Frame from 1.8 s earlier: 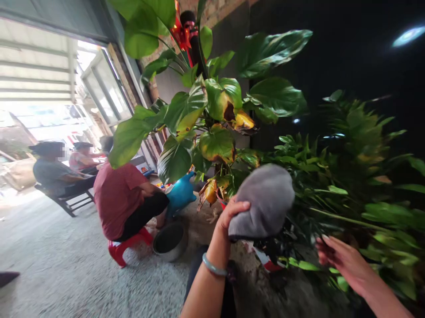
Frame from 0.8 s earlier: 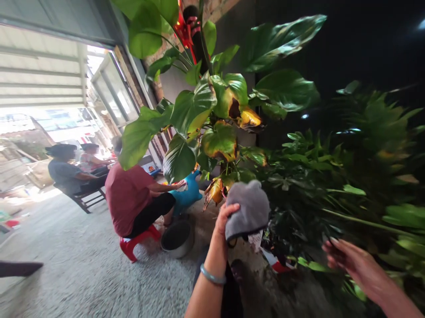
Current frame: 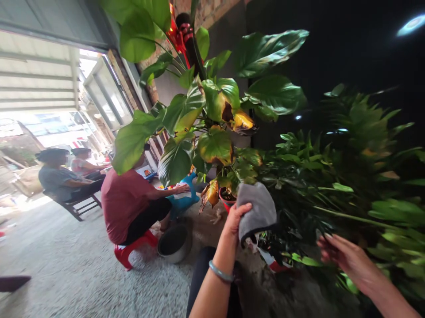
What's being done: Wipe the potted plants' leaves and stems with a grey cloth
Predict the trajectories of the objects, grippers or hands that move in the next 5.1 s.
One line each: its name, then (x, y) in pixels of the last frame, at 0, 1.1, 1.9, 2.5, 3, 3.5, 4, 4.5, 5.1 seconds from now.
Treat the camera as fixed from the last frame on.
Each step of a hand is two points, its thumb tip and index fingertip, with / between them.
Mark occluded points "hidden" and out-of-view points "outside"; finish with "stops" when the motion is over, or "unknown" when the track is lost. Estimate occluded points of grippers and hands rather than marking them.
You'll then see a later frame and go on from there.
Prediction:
grey cleaning cloth: (256, 209) hidden (308, 248) (301, 243) (305, 211) (320, 223) (318, 243) (309, 231) (309, 204)
right hand: (319, 239)/(322, 239) (320, 237)/(325, 239) (323, 242)/(329, 245) (350, 272)/(364, 294) (357, 234)/(362, 232) (377, 239)/(368, 233) (383, 242)/(376, 236) (384, 244)/(375, 237) (379, 242)/(370, 236)

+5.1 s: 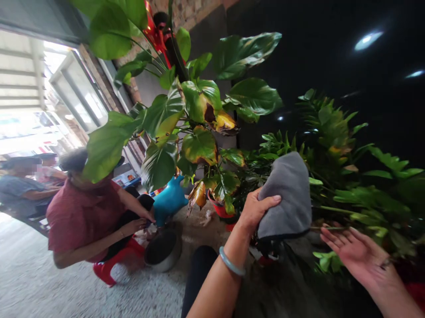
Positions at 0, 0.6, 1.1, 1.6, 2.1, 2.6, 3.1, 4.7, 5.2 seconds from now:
grey cleaning cloth: (287, 199) (283, 197) (284, 194) (285, 212) (263, 198) (237, 189) (235, 202) (244, 193) (260, 169)
left hand: (283, 201)/(280, 195) (283, 205)/(279, 198) (282, 201)/(280, 194) (280, 213)/(279, 203) (258, 199)/(255, 191) (237, 186)/(234, 181) (233, 199)/(229, 193) (245, 204)/(241, 201) (246, 185)/(246, 182)
right hand: (346, 228)/(339, 224) (324, 230)/(328, 229) (321, 229)/(325, 226) (327, 230)/(328, 225) (327, 230)/(328, 226) (326, 231)/(329, 228) (329, 231)/(329, 225) stops

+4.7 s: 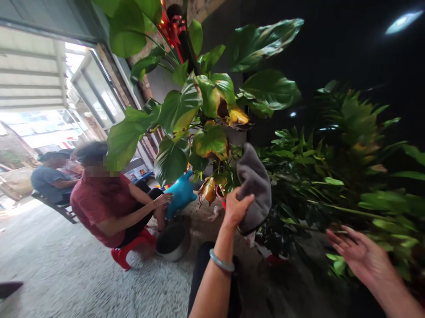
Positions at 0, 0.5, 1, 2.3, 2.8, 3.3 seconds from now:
grey cleaning cloth: (255, 190) (274, 166) (295, 239) (339, 255) (335, 255) (317, 198)
left hand: (256, 201)/(251, 198) (259, 182)/(258, 178) (285, 230)/(288, 218) (347, 256)/(327, 237) (344, 260)/(326, 244) (315, 200)/(304, 190)
right hand: (343, 230)/(345, 227) (347, 231)/(347, 226) (358, 234)/(352, 229) unknown

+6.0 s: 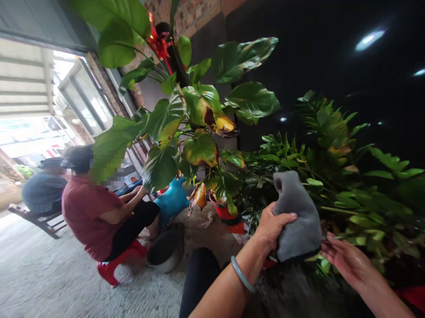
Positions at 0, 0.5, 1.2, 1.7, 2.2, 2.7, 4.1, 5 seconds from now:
grey cleaning cloth: (297, 218) (297, 208) (290, 245) (271, 222) (254, 205) (252, 203) (264, 237) (263, 236)
left hand: (299, 221)/(290, 211) (292, 215)/(284, 204) (287, 250)/(282, 235) (264, 228)/(259, 219) (247, 212)/(242, 207) (248, 207)/(243, 201) (260, 243)/(257, 232) (260, 236)/(256, 229)

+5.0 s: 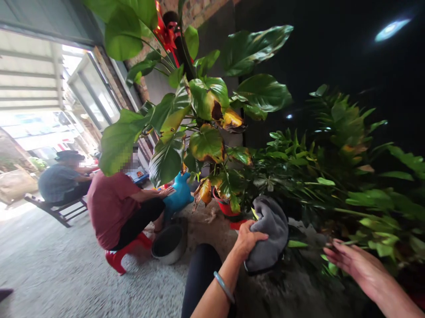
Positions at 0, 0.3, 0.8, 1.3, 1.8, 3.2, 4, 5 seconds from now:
grey cleaning cloth: (269, 233) (262, 215) (262, 213) (267, 223) (266, 226) (264, 206) hidden (276, 240)
left hand: (266, 234)/(262, 226) (257, 206)/(254, 202) (257, 209)/(255, 202) (262, 220)/(261, 214) (260, 232)/(257, 221) (252, 189)/(258, 194) unknown

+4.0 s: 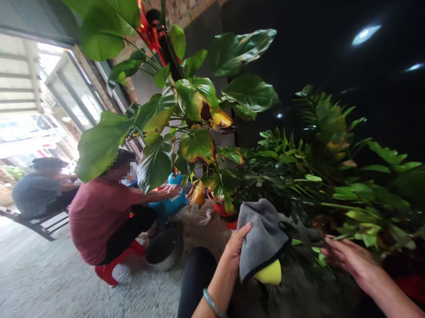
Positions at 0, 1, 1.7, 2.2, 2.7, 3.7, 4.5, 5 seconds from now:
grey cleaning cloth: hidden (270, 239) (262, 251) (266, 254) (267, 253) (273, 261) (255, 232) (269, 227)
right hand: (322, 241)/(328, 238) (322, 241)/(329, 238) (325, 243)/(331, 239) (325, 242)/(332, 239) (322, 241)/(329, 238) (291, 228)/(284, 227) (316, 250)/(319, 247) (333, 245)/(338, 244)

